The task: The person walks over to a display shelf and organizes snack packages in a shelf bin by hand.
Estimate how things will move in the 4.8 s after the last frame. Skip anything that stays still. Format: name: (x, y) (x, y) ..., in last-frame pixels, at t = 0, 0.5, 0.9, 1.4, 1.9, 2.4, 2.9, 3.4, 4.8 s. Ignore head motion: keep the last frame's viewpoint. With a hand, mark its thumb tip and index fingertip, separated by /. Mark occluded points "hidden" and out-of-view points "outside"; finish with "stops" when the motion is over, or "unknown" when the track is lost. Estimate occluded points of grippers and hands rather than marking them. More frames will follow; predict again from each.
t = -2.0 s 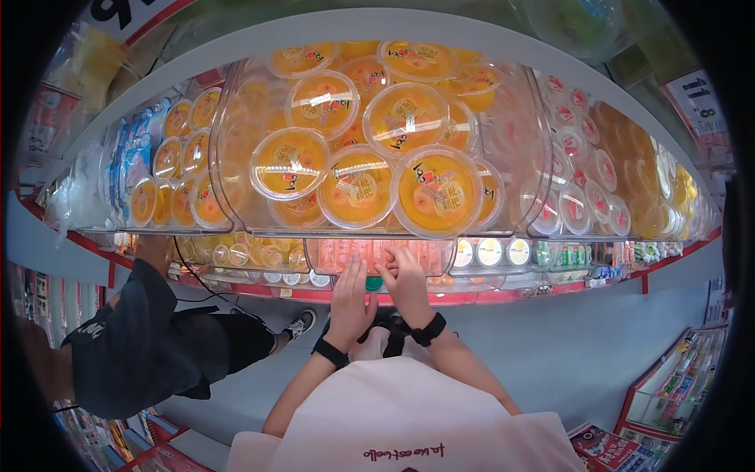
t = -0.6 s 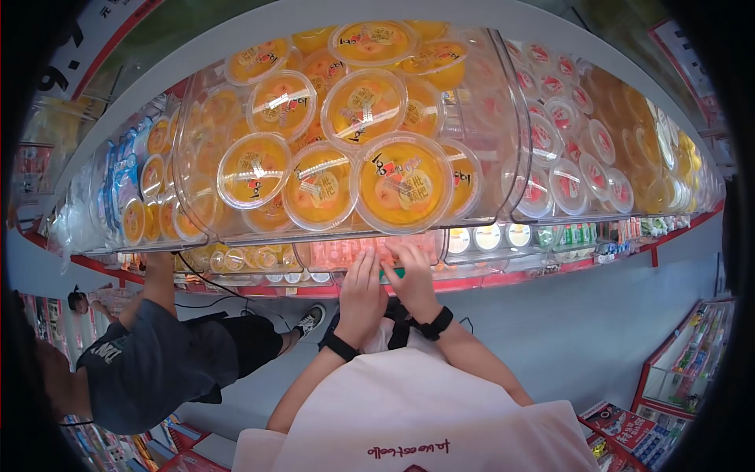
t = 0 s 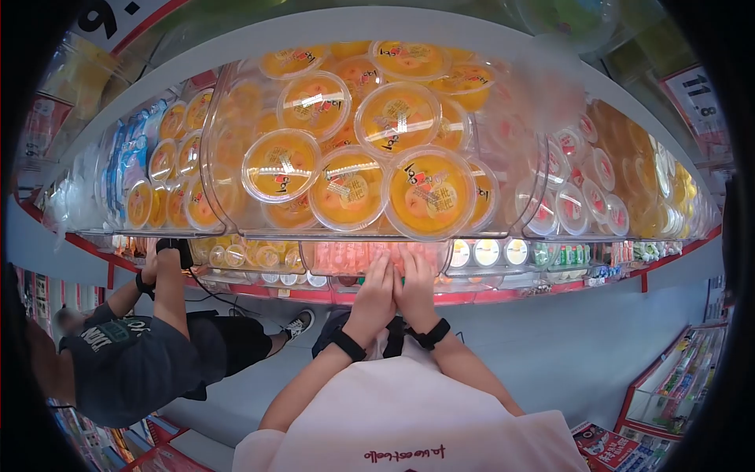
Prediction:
left hand: (391, 289)/(391, 262) (394, 294)/(393, 264) (396, 296)/(390, 262) (402, 289)/(403, 257) (401, 292)/(405, 261) (398, 289)/(401, 264) (398, 291)/(402, 264) (397, 292)/(399, 266) (381, 286)/(374, 257)
right hand: (394, 269)/(399, 252) (399, 270)/(409, 251) (400, 271)/(413, 251) (403, 272)/(413, 251) (400, 271)/(412, 250) (415, 270)/(423, 249) (414, 265)/(421, 250) (406, 275)/(411, 262) (383, 281)/(382, 266)

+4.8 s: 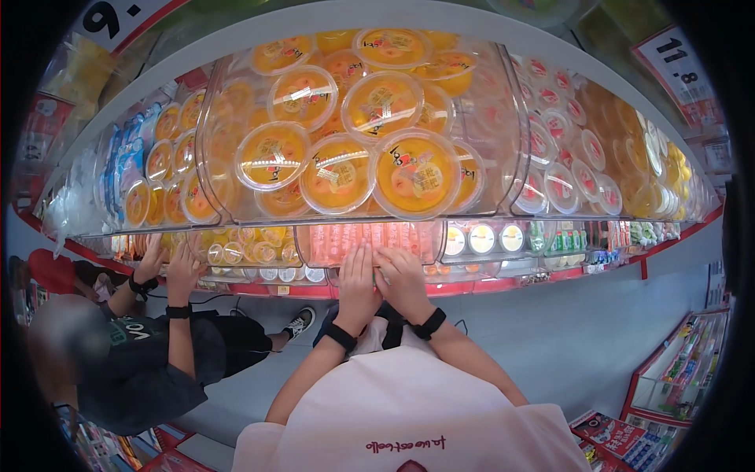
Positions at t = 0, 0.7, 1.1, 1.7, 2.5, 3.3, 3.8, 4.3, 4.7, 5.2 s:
right hand: (379, 271)/(377, 255) (403, 259)/(416, 235) (401, 261)/(408, 237) (393, 252)/(395, 241) (398, 252)/(398, 240) (400, 255)/(399, 235) (398, 251)/(399, 233) (398, 254)/(399, 234) (399, 254)/(399, 238) (399, 256)/(401, 240)

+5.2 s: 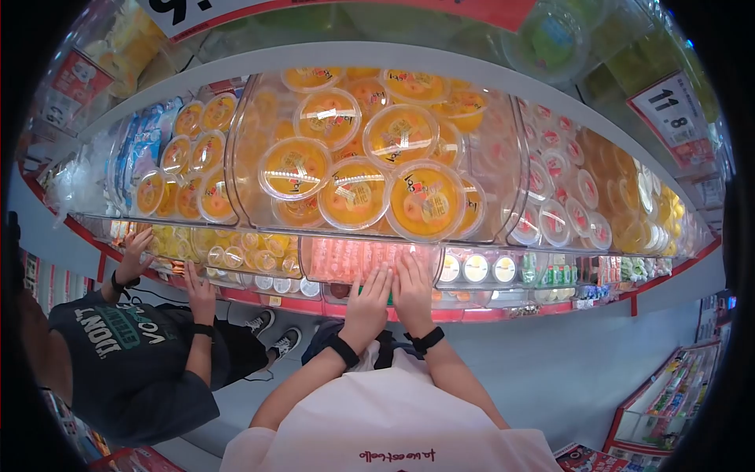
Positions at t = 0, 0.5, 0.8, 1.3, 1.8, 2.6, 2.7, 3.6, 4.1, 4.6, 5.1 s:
left hand: (380, 307)/(389, 274) (384, 304)/(390, 273) (381, 304)/(389, 272) (381, 303)/(389, 273) (383, 307)/(390, 276) (368, 316)/(376, 285) (370, 316)/(377, 285) (367, 314)/(377, 287) (364, 281)/(351, 252) (376, 286)/(350, 254) (363, 282)/(351, 253)
right hand: (396, 277)/(400, 263) (398, 277)/(401, 264) (398, 278)/(401, 266) (396, 283)/(396, 268) (397, 287)/(398, 273) (390, 289)/(390, 271) (391, 288)/(391, 270) (394, 289)/(394, 268) (403, 294)/(400, 275) (398, 285)/(403, 262) (352, 278)/(355, 255)

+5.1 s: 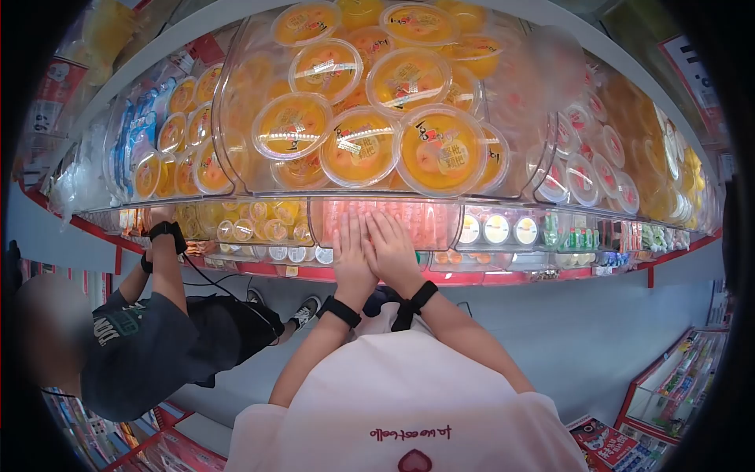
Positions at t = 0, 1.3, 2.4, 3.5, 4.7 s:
left hand: (378, 246)/(364, 216) (361, 252)/(345, 215) (341, 258)/(339, 228) (317, 257)/(316, 252) (324, 260)/(327, 235)
right hand: (365, 242)/(367, 218) (361, 252)/(367, 221) (346, 234)/(344, 210) (324, 246)/(328, 224) (335, 240)/(336, 214)

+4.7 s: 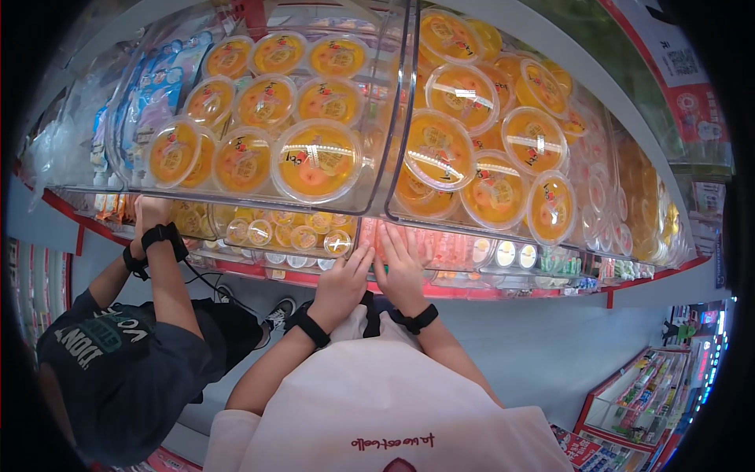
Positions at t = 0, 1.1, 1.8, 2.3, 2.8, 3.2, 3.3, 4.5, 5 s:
right hand: (377, 256)/(383, 230) (385, 262)/(386, 231) (403, 255)/(415, 232) (393, 253)/(403, 236) (389, 243)/(403, 229) (390, 235)/(401, 228) (390, 235)/(401, 228) (391, 242)/(404, 235) (389, 241)/(404, 234)

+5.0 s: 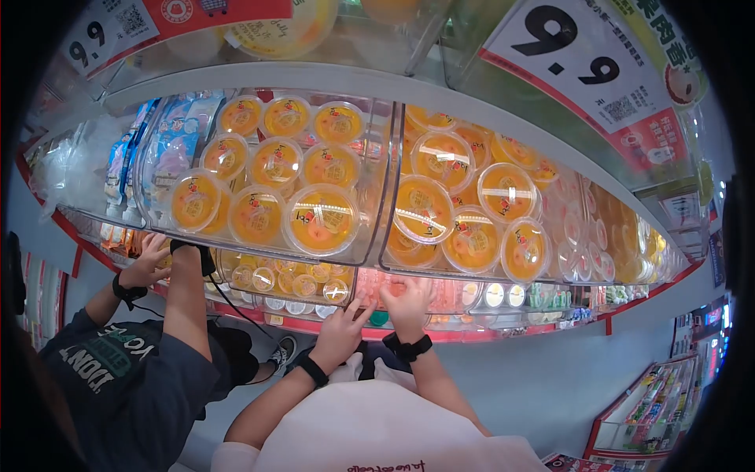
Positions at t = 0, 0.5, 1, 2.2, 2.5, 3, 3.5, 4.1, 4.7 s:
left hand: (356, 329)/(373, 306) (359, 329)/(373, 304) (361, 333)/(375, 315) (341, 294)/(332, 264) (339, 298)/(334, 270) (369, 338)/(379, 326) (394, 333)/(402, 295) (392, 330)/(398, 293) (385, 323)/(397, 293)
right hand: (383, 288)/(397, 282) (385, 286)/(404, 275) (382, 296)/(402, 274) (381, 299)/(394, 277) (380, 301)/(392, 281) (395, 304)/(412, 284) (431, 300)/(443, 293) (417, 299)/(428, 298) (397, 301)/(408, 293)

